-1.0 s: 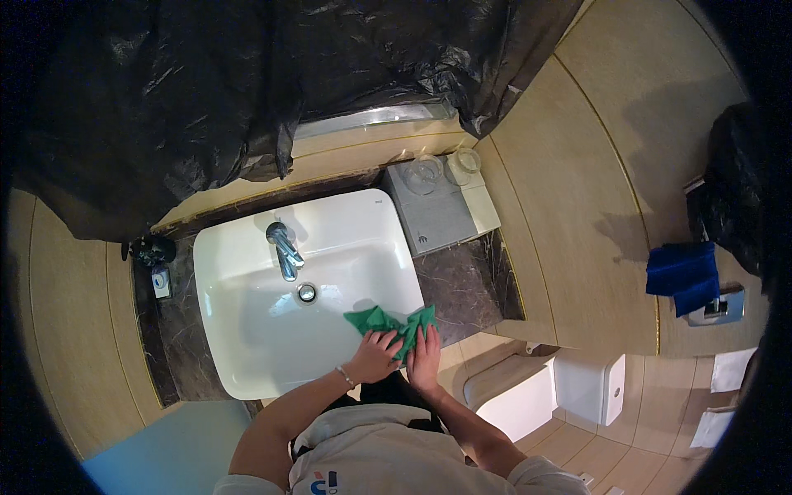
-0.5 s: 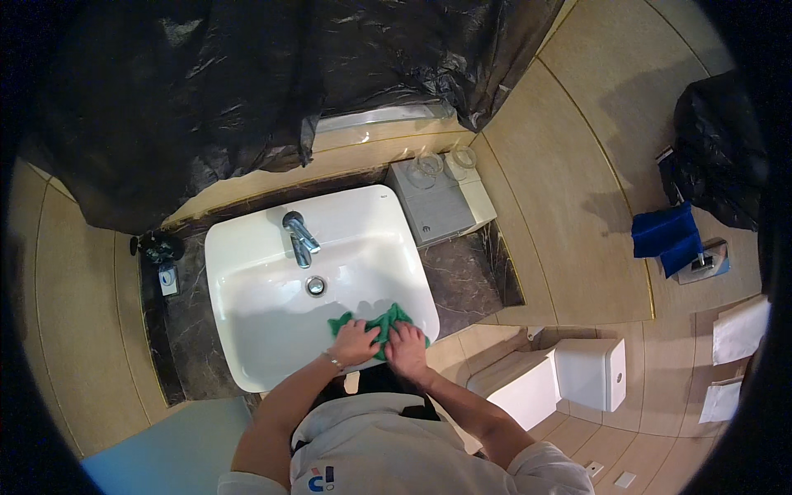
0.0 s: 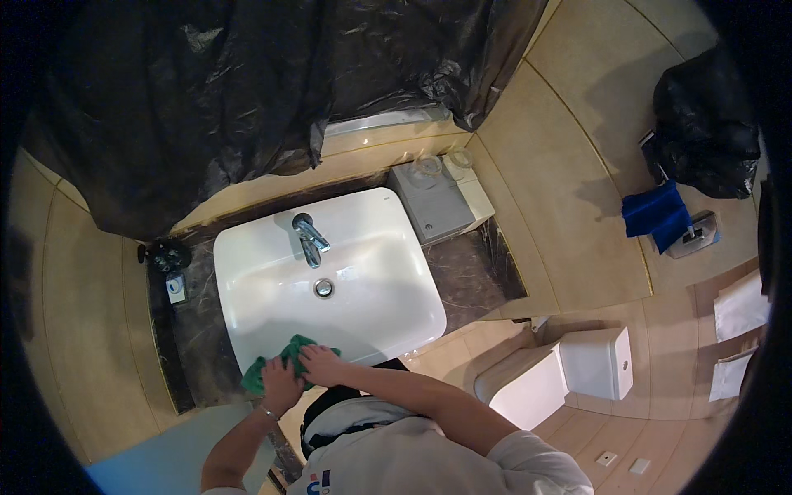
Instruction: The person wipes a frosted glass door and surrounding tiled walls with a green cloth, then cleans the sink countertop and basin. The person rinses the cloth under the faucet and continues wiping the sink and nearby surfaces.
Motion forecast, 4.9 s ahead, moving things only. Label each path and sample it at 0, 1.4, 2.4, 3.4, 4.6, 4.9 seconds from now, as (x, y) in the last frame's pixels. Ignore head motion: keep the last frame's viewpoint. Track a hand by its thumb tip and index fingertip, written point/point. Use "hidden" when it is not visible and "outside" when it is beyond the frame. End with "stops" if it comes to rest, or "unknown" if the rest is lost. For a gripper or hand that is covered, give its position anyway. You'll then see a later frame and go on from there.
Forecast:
green cloth: (288, 359) (303, 362) (341, 356) (317, 361) (666, 287) (685, 269)
left hand: (303, 380)/(293, 362) (314, 383)/(307, 360) (325, 351)/(321, 341) (314, 375)/(309, 357) (659, 298)/(668, 279) (675, 285)/(681, 265)
right hand: (307, 375)/(305, 354) (323, 380)/(321, 359) (371, 349)/(370, 334) (331, 363)/(331, 351) (661, 296)/(669, 287) (682, 280)/(689, 268)

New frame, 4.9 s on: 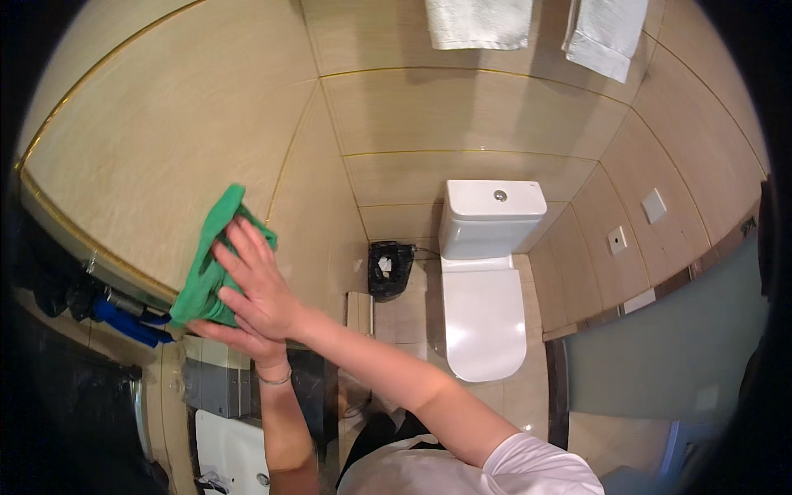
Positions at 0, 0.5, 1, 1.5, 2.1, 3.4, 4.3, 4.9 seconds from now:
green cloth: (215, 262) (233, 282) (236, 295) (237, 294) (231, 286) (155, 352) (154, 334) (219, 348)
right hand: (223, 293)/(216, 241) (242, 321)/(238, 275) (241, 330)/(237, 286) (237, 327)/(233, 281) (235, 319)/(226, 279) (172, 378)/(154, 359) (169, 355)/(153, 343) (238, 376)/(221, 361)

